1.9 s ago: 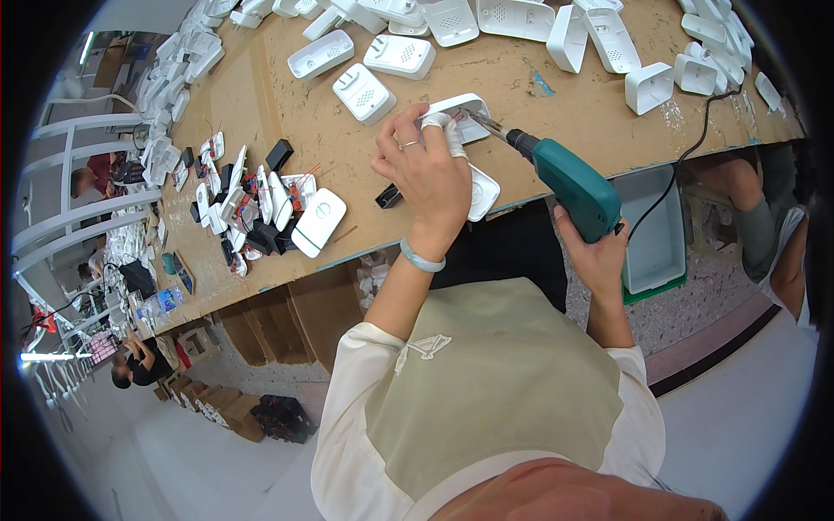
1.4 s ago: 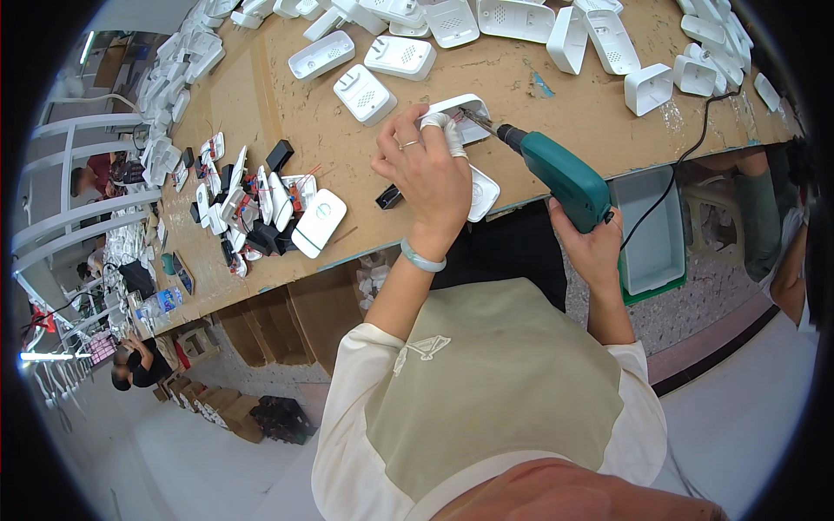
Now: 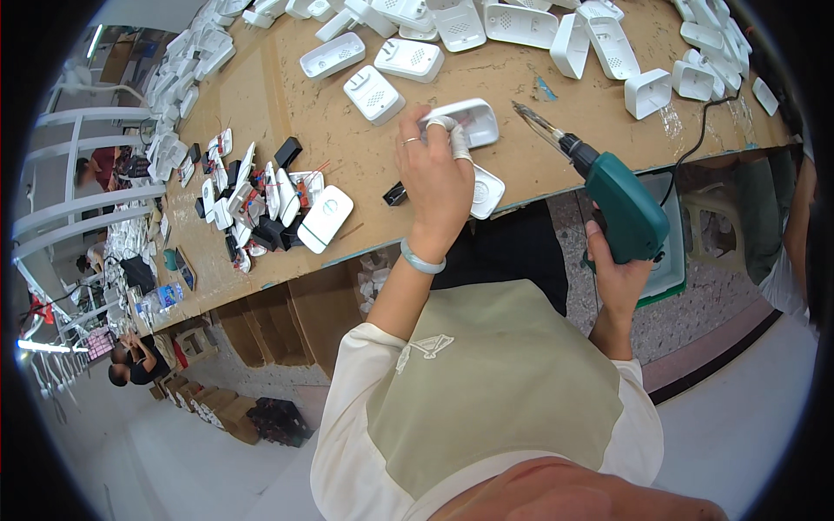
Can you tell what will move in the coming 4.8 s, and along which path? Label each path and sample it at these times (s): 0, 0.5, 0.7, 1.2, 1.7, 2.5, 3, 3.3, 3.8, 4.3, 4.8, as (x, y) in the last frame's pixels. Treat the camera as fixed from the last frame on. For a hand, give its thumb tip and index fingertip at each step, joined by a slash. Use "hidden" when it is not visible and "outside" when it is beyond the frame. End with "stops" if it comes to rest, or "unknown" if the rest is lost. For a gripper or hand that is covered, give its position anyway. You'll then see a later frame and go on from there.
teal soldering gun: (623, 204) (637, 212) (616, 204) (603, 199) (660, 202) (625, 188) (607, 210) (589, 213) (563, 210) (542, 200) (531, 197)
white plastic back shell: (463, 125) (349, 296) (347, 293) hidden hidden hidden hidden hidden hidden hidden hidden
white faceplate with wired black module: (482, 191) (369, 340) (359, 324) hidden hidden hidden hidden hidden hidden hidden hidden
white plastic back shell: (374, 95) (374, 95) (374, 95) (374, 95) (422, 118) (418, 149) (418, 149) (418, 149) (421, 143) (428, 139) (429, 141)
white faceplate with wired black module: hidden hidden hidden hidden hidden hidden (311, 190) (399, 201) (434, 192) (390, 215) (390, 215)
white faceplate with wired black module: hidden hidden hidden hidden hidden hidden (301, 169) (321, 182) stops
left hand: (456, 133)/(446, 127) (357, 299)/(353, 268) (349, 299)/(347, 289) (404, 271)/(389, 276) (424, 140)/(398, 107) (331, 169)/(323, 153) (282, 189)/(276, 185) (408, 177)/(397, 166) (427, 161)/(419, 153) (424, 158)/(414, 156) (426, 168)/(416, 152)
right hand: (590, 223)/(602, 208) (592, 231)/(614, 202) (576, 230)/(596, 198) (568, 229)/(586, 198) (618, 221)/(633, 199) (585, 212)/(603, 184) (569, 233)/(582, 213) (557, 236)/(567, 225) (546, 234)/(552, 222) (534, 223)/(538, 209) (528, 219)/(533, 204)

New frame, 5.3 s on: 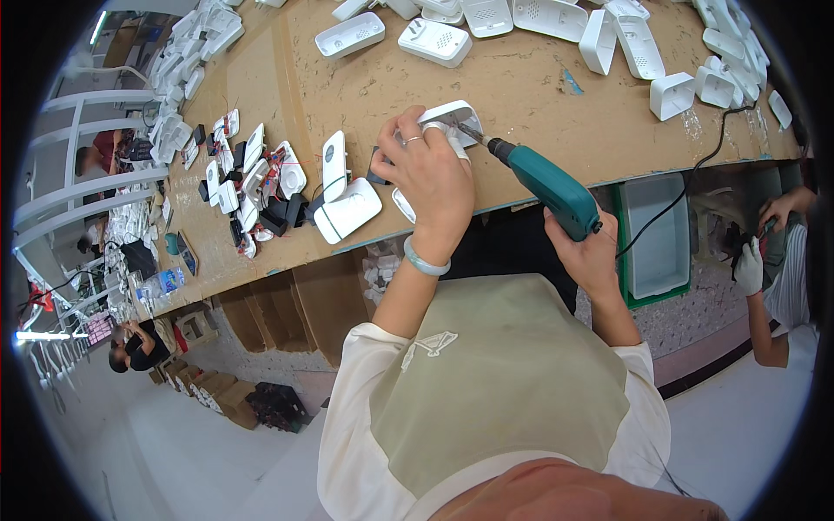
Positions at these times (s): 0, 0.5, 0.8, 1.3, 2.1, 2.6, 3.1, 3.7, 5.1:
teal soldering gun: (553, 190) (551, 189) (553, 190) (556, 190) (576, 194) (569, 188) (555, 180) (557, 179) (601, 200)
right hand: (549, 213)/(556, 197) (549, 213)/(558, 200) (551, 214)/(558, 197) (553, 216)/(559, 196) (564, 220)/(571, 206) (558, 213)/(564, 195) (552, 206)/(558, 190) (553, 205)/(562, 189) (580, 222)/(588, 215)

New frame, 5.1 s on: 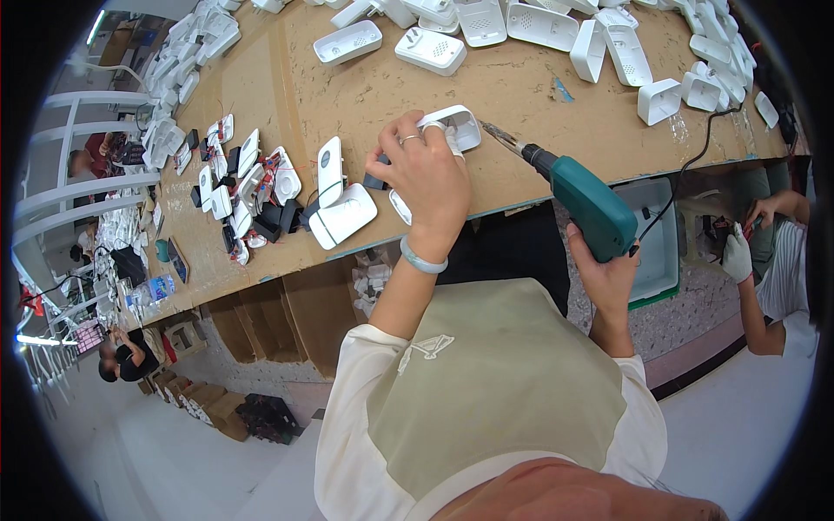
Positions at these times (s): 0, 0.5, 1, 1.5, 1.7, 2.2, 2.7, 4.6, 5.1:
teal soldering gun: (590, 204) (664, 200) (636, 189) (626, 162) (606, 125) (569, 105) (621, 169) (593, 198) (597, 208)
white plastic back shell: (448, 130) (451, 165) (355, 297) hidden hidden hidden hidden hidden hidden
white faceplate with wired black module: (404, 204) (483, 209) (369, 318) hidden hidden hidden hidden hidden hidden
white faceplate with wired black module: (343, 216) (343, 216) (343, 216) (343, 216) (343, 216) (343, 216) (343, 216) (389, 215) (419, 205)
white plastic back shell: hidden hidden (175, 137) (175, 137) (175, 137) (227, 98) (346, 88) (438, 136) (438, 136)
white faceplate with wired black module: hidden (182, 157) (182, 157) (182, 157) (182, 157) (238, 113) hidden (306, 103) (306, 103)
left hand: (437, 152)/(435, 139) (442, 182)/(419, 149) (355, 304)/(355, 298) (272, 298)/(270, 304) (175, 209)/(166, 210) (240, 114)/(234, 104) (346, 123)/(346, 112) (372, 190)/(346, 180) (396, 198)/(395, 181)
right hand: (571, 227)/(579, 220) (626, 220)/(640, 200) (600, 216)/(610, 190) (595, 191)/(602, 168) (579, 160)/(584, 137) (545, 139)/(554, 122) (580, 191)/(594, 174) (556, 226)/(571, 202) (563, 233)/(573, 217)

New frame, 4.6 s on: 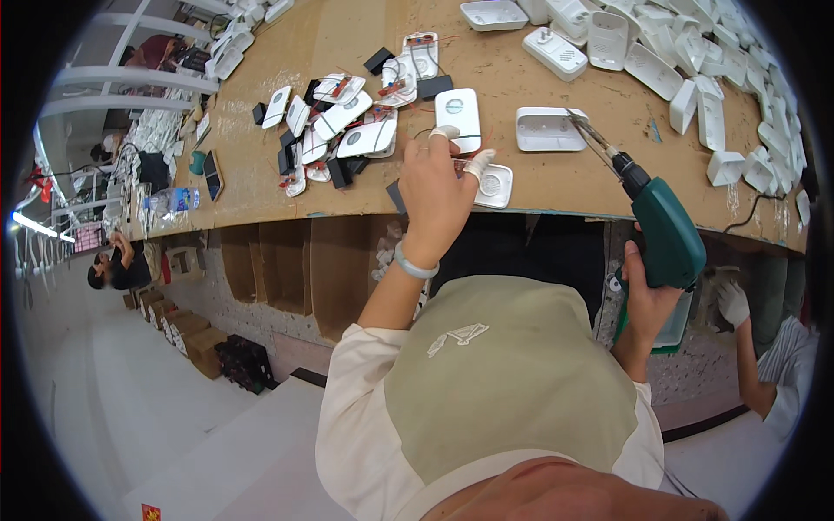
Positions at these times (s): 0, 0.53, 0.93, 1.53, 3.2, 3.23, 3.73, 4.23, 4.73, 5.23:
teal soldering gun: (666, 229) (663, 240) (642, 236) (625, 216) (651, 243) (651, 243) (644, 234) (627, 214) stops
white faceplate with wired black module: (481, 184) (523, 182) (569, 179) stops
left hand: (471, 155)/(449, 137) (501, 169)/(506, 153) (535, 161)/(537, 148) (535, 152)/(535, 140) (535, 165)/(543, 145) (534, 165)/(543, 144) (543, 141)/(551, 128) (536, 142)/(539, 127) stops
right hand: (629, 243)/(646, 227) (631, 252)/(642, 241) (622, 250)/(630, 246) (615, 233)/(623, 222) (630, 253)/(634, 252) (630, 253)/(634, 251) (624, 248)/(633, 239) (616, 230)/(625, 220) (615, 227)/(625, 217) (613, 230)/(626, 212)

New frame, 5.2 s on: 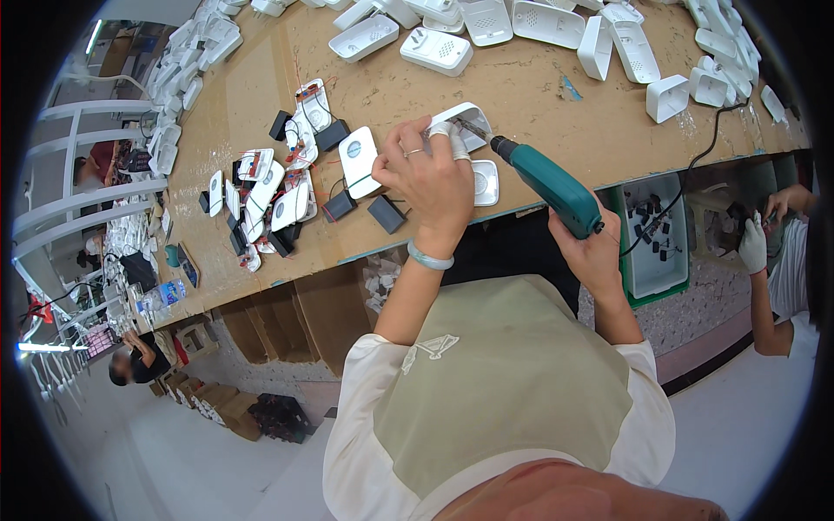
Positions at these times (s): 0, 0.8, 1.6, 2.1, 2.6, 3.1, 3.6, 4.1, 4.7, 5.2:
teal soldering gun: (556, 189) (621, 211) (632, 204) (642, 205) (658, 196) (646, 192) (637, 194) (635, 196) (556, 205) (531, 193)
white faceplate with wired black module: (360, 162) (360, 162) (360, 162) (360, 162) (360, 162) (358, 169) (364, 167) (367, 171) (384, 162) (385, 160)
white plastic back shell: (364, 36) (364, 36) (364, 36) (363, 37) (438, 132) stops
left hand: (445, 151)/(443, 134) (447, 149)/(442, 131) (366, 313)/(365, 302) (364, 56)/(363, 53) (445, 196)/(427, 168) (337, 179)/(331, 164) (364, 192)/(371, 160) (363, 184)/(365, 174) (408, 171)/(402, 161) (411, 168)/(409, 160)
right hand: (552, 213)/(561, 190) (589, 230)/(602, 217) (595, 231)/(610, 208) (599, 226)/(617, 197) (620, 216)/(636, 190) (606, 216)/(624, 186) (597, 220)/(618, 189) (597, 221)/(614, 193) (541, 230)/(547, 219) (527, 217)/(530, 200)

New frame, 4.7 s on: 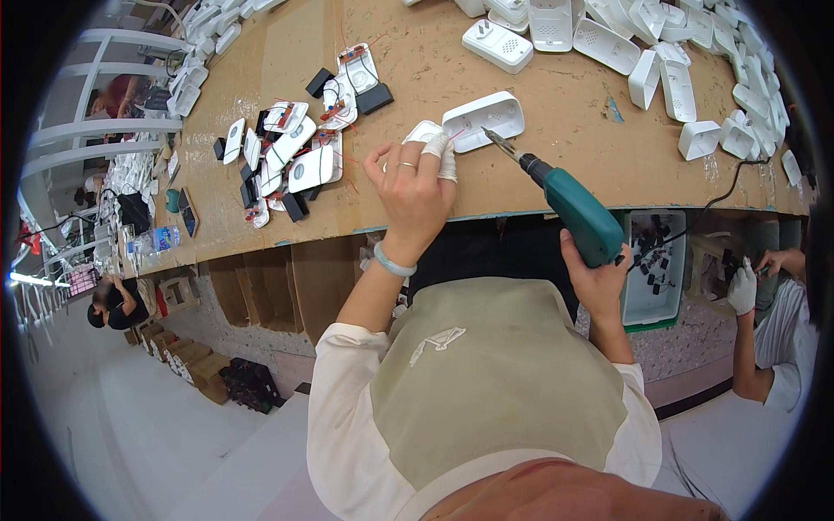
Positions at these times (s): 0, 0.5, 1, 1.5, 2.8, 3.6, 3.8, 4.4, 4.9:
teal soldering gun: (582, 214) (560, 198) (558, 197) (560, 195) (569, 187) (623, 200) (623, 199) (632, 190) (631, 191)
white plastic back shell: (483, 121) (483, 121) (487, 122) (487, 123) (470, 126) (466, 117) (471, 116) (477, 116) (481, 115)
left hand: (445, 152)/(443, 141) (448, 150)/(449, 142) (451, 149)/(452, 142) (452, 146)/(453, 139) (432, 159)/(437, 142) (444, 134)/(438, 127) (447, 130)/(439, 126) (456, 130)/(447, 123) (459, 128)/(450, 122)
right hand: (564, 235)/(571, 225) (552, 221)/(558, 204) (551, 220)/(557, 203) (552, 218)/(559, 201) (571, 214)/(580, 192) (593, 224)/(596, 208) (593, 221)/(597, 207) (597, 207)/(600, 187) (593, 206)/(597, 187)

